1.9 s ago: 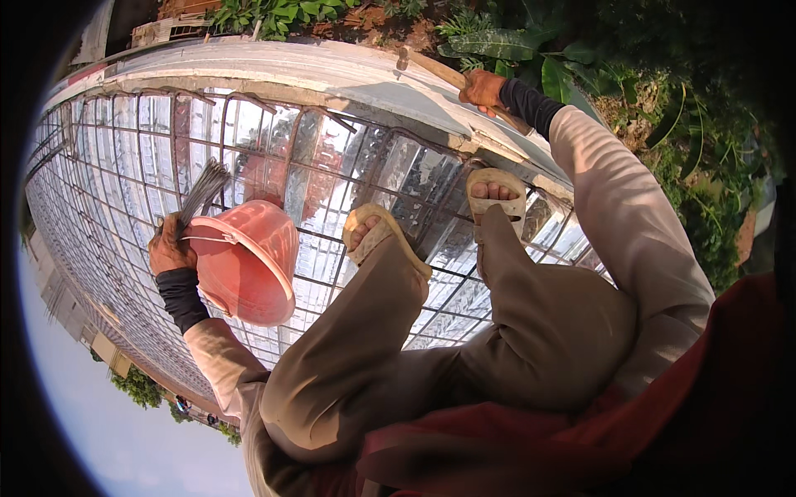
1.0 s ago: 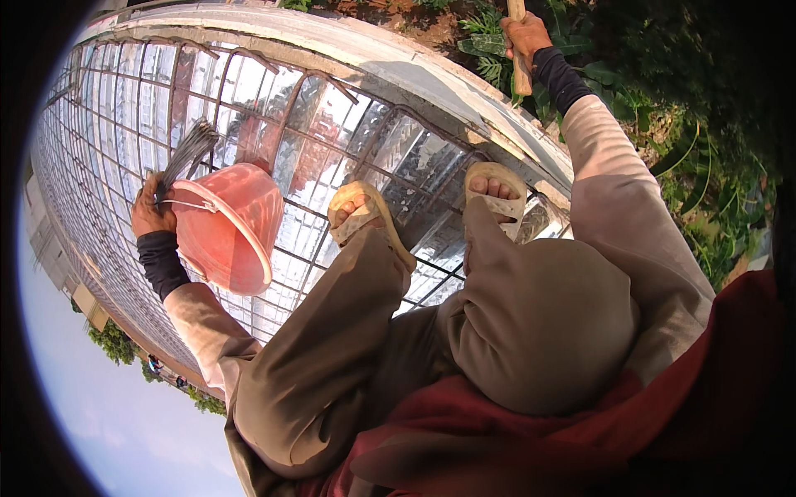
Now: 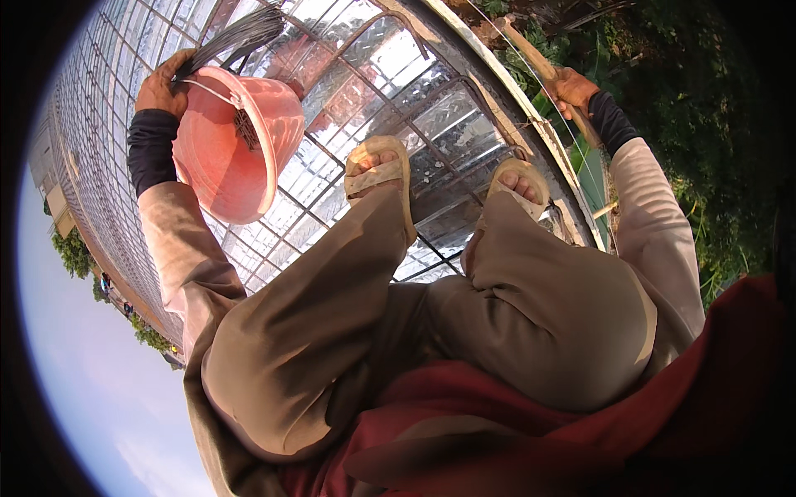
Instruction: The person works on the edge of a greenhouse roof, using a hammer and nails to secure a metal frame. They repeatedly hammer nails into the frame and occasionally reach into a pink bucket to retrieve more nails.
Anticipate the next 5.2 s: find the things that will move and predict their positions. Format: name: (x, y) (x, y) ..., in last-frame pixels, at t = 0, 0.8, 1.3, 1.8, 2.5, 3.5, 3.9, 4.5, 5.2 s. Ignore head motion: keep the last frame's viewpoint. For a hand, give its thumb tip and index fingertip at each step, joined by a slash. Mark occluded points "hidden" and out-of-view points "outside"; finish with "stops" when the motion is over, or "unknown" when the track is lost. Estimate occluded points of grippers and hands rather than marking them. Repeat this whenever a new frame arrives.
pink plastic bucket: (236, 143) (243, 133) (238, 132) (237, 141) (209, 126) (196, 117) stops
wooden-handled hammer: (542, 72) (399, 124) (433, 143) stops
bundle of dark tie wires: (239, 35) (266, 21) (261, 21) (262, 31) (257, 6) outside stops
single thin tie wire: hidden hidden hidden hidden (548, 30) (473, 28) (467, 26) (471, 32) (470, 34)
left hand: (187, 77)/(190, 52) (188, 80)/(190, 54) (181, 80)/(194, 43) (182, 92)/(199, 57) (169, 68)/(178, 38) (366, 75)/(378, 104) (434, 52)/(435, 67) (449, 49)/(448, 53) (432, 64)/(427, 68)
right hand: (544, 84)/(547, 85) (420, 156)/(427, 130) (319, 56)/(317, 27) outside (576, 35)/(565, 35) (502, 20)/(489, 17) (497, 12)/(494, 15) (498, 34)/(496, 37) (542, 10)/(538, 10)

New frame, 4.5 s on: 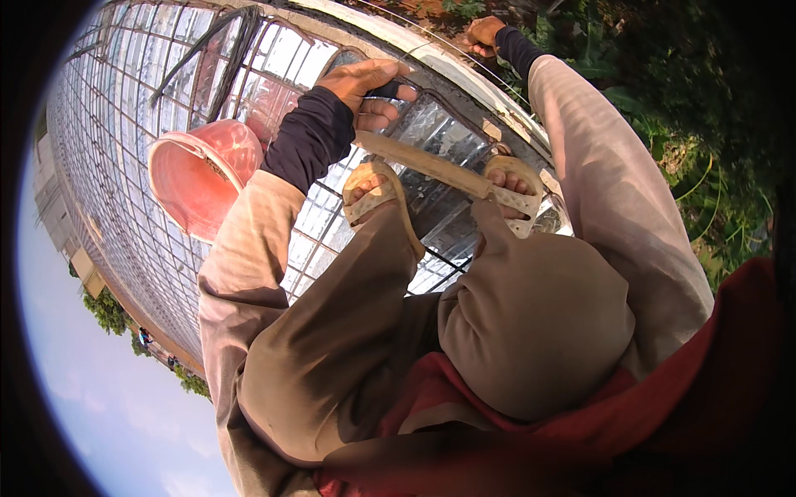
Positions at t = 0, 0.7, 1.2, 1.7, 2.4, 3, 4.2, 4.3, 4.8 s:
single thin tie wire: (429, 43) (422, 47) (414, 51) (412, 51) (414, 53) (431, 57) (431, 69) (432, 70) (428, 81)
left hand: (398, 69)/(402, 72) (387, 87)/(387, 91) (383, 95)/(384, 96) (381, 97)/(383, 98) (388, 103)/(387, 104) (367, 99)/(377, 105) (417, 70)/(420, 83) (420, 73)/(422, 86) (408, 109)/(411, 118)
right hand: (462, 37)/(461, 40) (488, 1)/(484, 2) outside/(488, 6) outside outside outside/(494, 5) (443, 56)/(447, 61) stops

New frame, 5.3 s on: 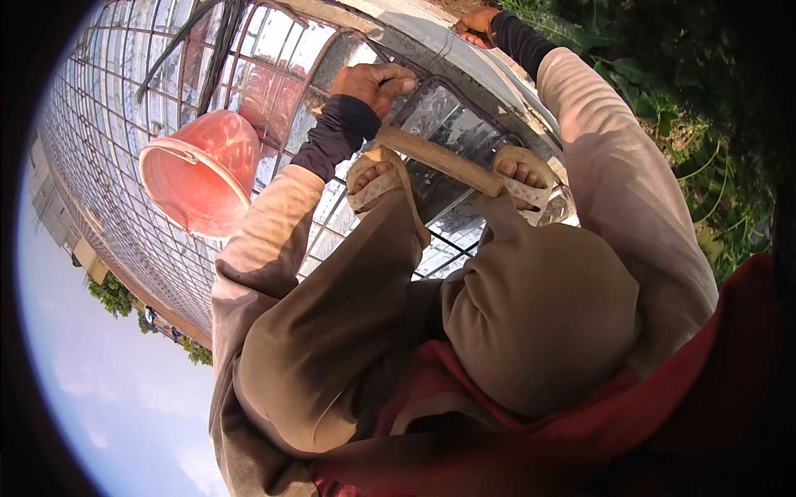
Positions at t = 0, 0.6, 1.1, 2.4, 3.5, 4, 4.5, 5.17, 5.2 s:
single thin tie wire: (442, 52) (431, 56) (440, 61) (425, 52) (424, 61) (397, 78) (408, 60) (407, 48) (408, 49)
left hand: (410, 84)/(411, 77) (402, 118)/(416, 110) (420, 110)/(434, 108) (394, 73)/(415, 86) (397, 104)/(413, 104) (399, 81)/(406, 69) (396, 76)/(395, 63) (395, 63)/(393, 41) (399, 63)/(395, 42)
right hand: (461, 38)/(457, 33) (436, 30)/(441, 35) (441, 25)/(448, 22) (448, 32)/(438, 28) outside (421, 85)/(403, 80) (415, 75)/(408, 63) (423, 83)/(430, 76) (422, 82)/(430, 74)

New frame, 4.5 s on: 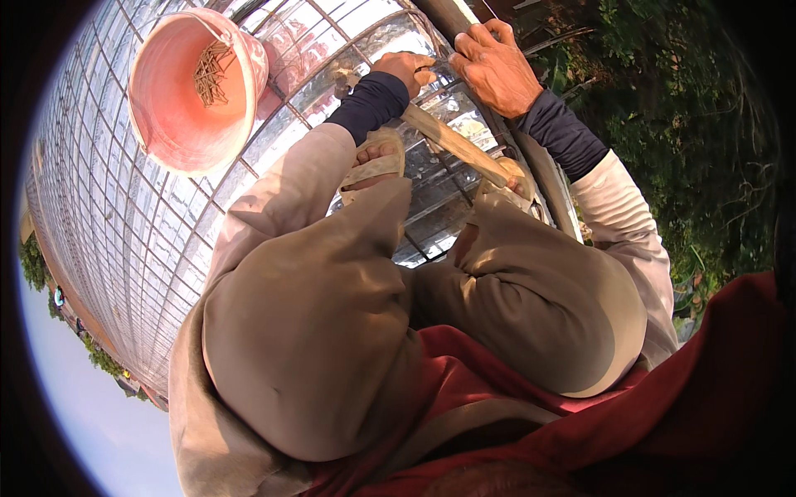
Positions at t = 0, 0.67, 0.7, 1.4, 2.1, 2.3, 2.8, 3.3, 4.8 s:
single thin tie wire: (440, 65) (439, 56) (439, 57) (451, 64) (457, 73) (460, 73) (451, 81) (443, 80) hidden
left hand: (425, 73)/(426, 63) (425, 64)/(428, 47) (428, 65)/(429, 48) (449, 68)/(447, 72) (446, 70)/(442, 68) (440, 71)/(442, 68) (438, 78)/(445, 74) (432, 80)/(442, 74) (461, 68)/(467, 62)
right hand: (465, 69)/(462, 58) (467, 78)/(474, 75) (466, 77)/(473, 74) (471, 76)/(468, 60) (510, 67)/(502, 61) (505, 64)/(499, 64) (507, 65)/(502, 61) (503, 62)/(495, 59) (512, 47)/(511, 49)

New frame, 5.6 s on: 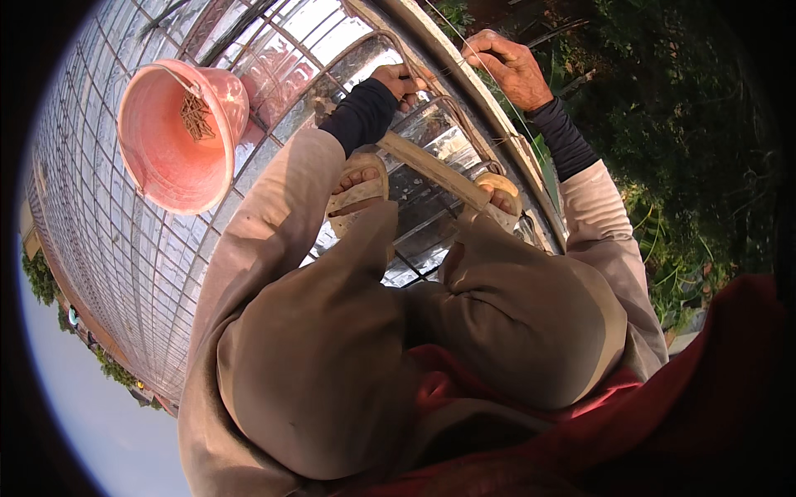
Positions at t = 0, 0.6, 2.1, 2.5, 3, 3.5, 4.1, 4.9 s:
single thin tie wire: (435, 75) (427, 83) (426, 85) (429, 88) (427, 88) (425, 88) (429, 78) hidden
left hand: (426, 82)/(429, 79) (412, 85)/(415, 87) (411, 94)/(414, 95) (409, 93)/(414, 93) (407, 93)/(411, 94) (410, 93)/(413, 95) (419, 85)/(417, 81) (465, 85)/(467, 80)
right hand: (473, 59)/(470, 56) (544, 43)/(537, 30) (464, 79)/(460, 61) (523, 73)/(536, 54) (489, 102)/(517, 62) (474, 88)/(487, 49) (445, 73)/(439, 63) (450, 86)/(459, 65)

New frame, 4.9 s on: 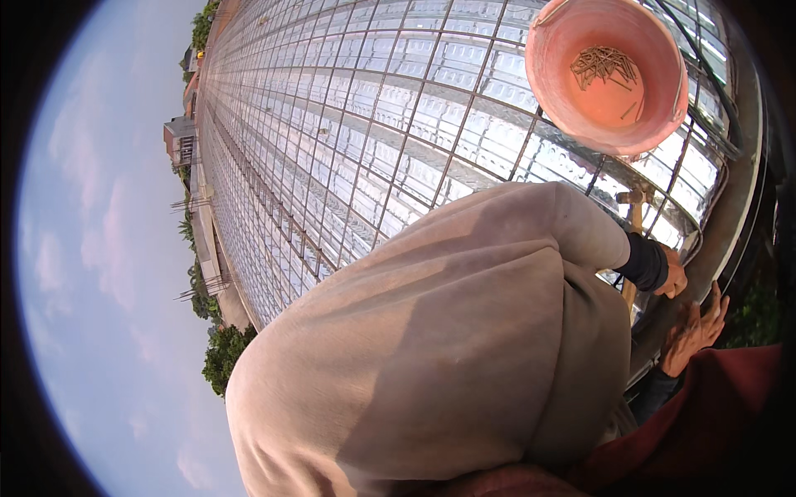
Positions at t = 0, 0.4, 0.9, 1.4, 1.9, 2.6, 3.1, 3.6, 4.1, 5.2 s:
left hand: (666, 299)/(667, 296) (662, 292)/(660, 275) (639, 274)/(647, 271) (654, 265)/(647, 252) (647, 255)/(641, 245) (659, 271)/(650, 261) (657, 265)/(655, 264) (659, 271)/(663, 272) stops
right hand: (683, 307)/(691, 302) (693, 312)/(708, 308) (679, 317)/(685, 318) (671, 312)/(684, 307) (670, 312)/(684, 304) (676, 300)/(683, 304) (675, 301)/(681, 306) (679, 300)/(679, 303) (665, 314)/(692, 303) (672, 306)/(678, 301)

